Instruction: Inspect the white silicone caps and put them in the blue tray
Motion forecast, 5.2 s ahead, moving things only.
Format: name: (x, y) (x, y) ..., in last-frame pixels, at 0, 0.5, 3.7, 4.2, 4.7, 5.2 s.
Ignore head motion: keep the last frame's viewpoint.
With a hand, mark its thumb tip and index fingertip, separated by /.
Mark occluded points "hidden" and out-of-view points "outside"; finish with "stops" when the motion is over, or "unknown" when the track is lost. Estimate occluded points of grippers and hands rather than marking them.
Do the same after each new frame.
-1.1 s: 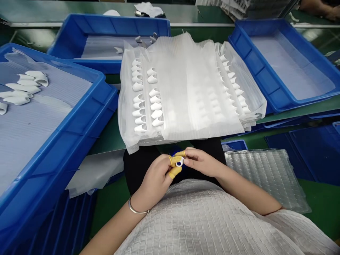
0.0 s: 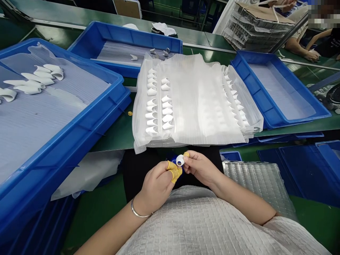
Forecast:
white silicone cap: (180, 161) (185, 169) (165, 75) stops
white silicone cap: hidden hidden hidden (175, 169) (183, 160) (183, 160)
right hand: (183, 157)/(186, 163) (184, 160)/(186, 165) (225, 148)/(218, 146) (184, 166)/(182, 169) (185, 162)/(188, 166) (180, 166)/(188, 164)

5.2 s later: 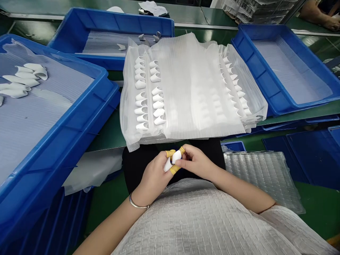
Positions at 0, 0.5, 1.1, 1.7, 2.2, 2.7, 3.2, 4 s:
right hand: (173, 163)/(183, 160) (184, 142)/(185, 152) (183, 145)/(186, 155) (183, 159)/(180, 155) (177, 162)/(178, 155) (183, 151)/(184, 159) (184, 161)/(179, 153) (184, 162)/(180, 155)

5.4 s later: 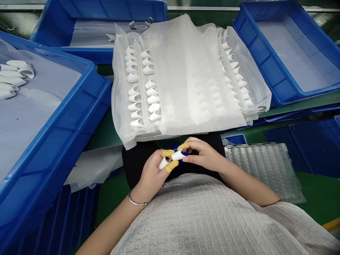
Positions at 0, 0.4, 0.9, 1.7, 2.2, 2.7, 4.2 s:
white silicone cap: (178, 155) (178, 156) (178, 155) (171, 143) (147, 73) (149, 75) (149, 75)
white silicone cap: (164, 163) (164, 163) (165, 162) (151, 164) (148, 169) (154, 164) (179, 157)
white silicone cap: hidden hidden hidden (155, 180) (144, 182) (151, 178) hidden
left hand: (175, 160)/(173, 156) (176, 161)/(173, 158) (177, 160)/(176, 156) (162, 158)/(163, 147) (144, 156)/(159, 160) (145, 151)/(160, 149) (180, 164)/(175, 159)
right hand: (181, 160)/(179, 153) (181, 162)/(181, 156) (180, 160)/(180, 157) (173, 136)/(178, 138) (150, 70)/(151, 74) (144, 152)/(159, 156) (181, 143)/(181, 151)

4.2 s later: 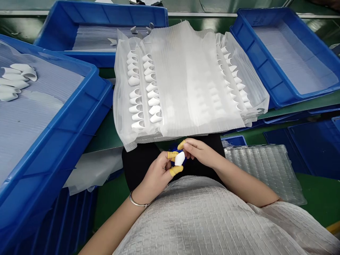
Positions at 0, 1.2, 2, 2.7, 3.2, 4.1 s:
white silicone cap: (180, 159) (179, 157) (178, 155) (177, 155) (178, 159) (143, 44)
left hand: (180, 166)/(176, 161) (176, 162)/(172, 162) (175, 161)/(172, 157) (174, 161)/(170, 158) (176, 162)/(172, 166) (155, 161)/(158, 158)
right hand: (182, 145)/(182, 153) (181, 142)/(181, 155) (180, 155)/(179, 154) (178, 159)/(178, 156) (177, 166)/(175, 158) (146, 39)/(149, 45)

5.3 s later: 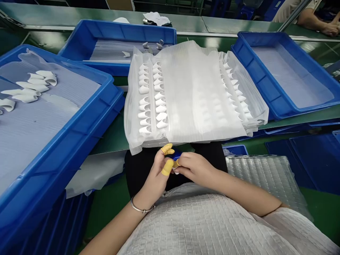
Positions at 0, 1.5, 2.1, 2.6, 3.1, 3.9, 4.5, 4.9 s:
white silicone cap: (175, 167) (182, 163) (179, 161) stops
left hand: (171, 159)/(171, 148) (182, 169)/(181, 165) (180, 166)/(176, 164) (180, 169)/(176, 169) (179, 168)/(174, 166) (178, 167)/(174, 165) (179, 167)/(176, 165) (179, 167)/(176, 161)
right hand: (175, 170)/(180, 174) (186, 146)/(187, 157) (183, 168)/(179, 156) (183, 151)/(184, 164) (182, 166)/(182, 164) (184, 164)/(180, 159) (184, 165)/(182, 160) (184, 164)/(183, 161)

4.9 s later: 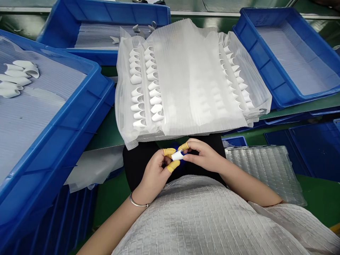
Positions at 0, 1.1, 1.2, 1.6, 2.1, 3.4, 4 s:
white foam cover sheet: (191, 79) (191, 79) (191, 79) (191, 79) (191, 79) (185, 82) (195, 98)
left hand: (176, 161)/(174, 155) (178, 161)/(172, 165) (179, 161)/(172, 167) (177, 162)/(172, 163) (177, 162)/(171, 167) (163, 157)/(166, 153) (182, 133)/(174, 122)
right hand: (182, 158)/(180, 155) (176, 160)/(185, 158) (175, 159)/(187, 158) (184, 147)/(187, 154) (179, 156)/(179, 160) (181, 122)/(183, 121) (158, 69)/(160, 63)

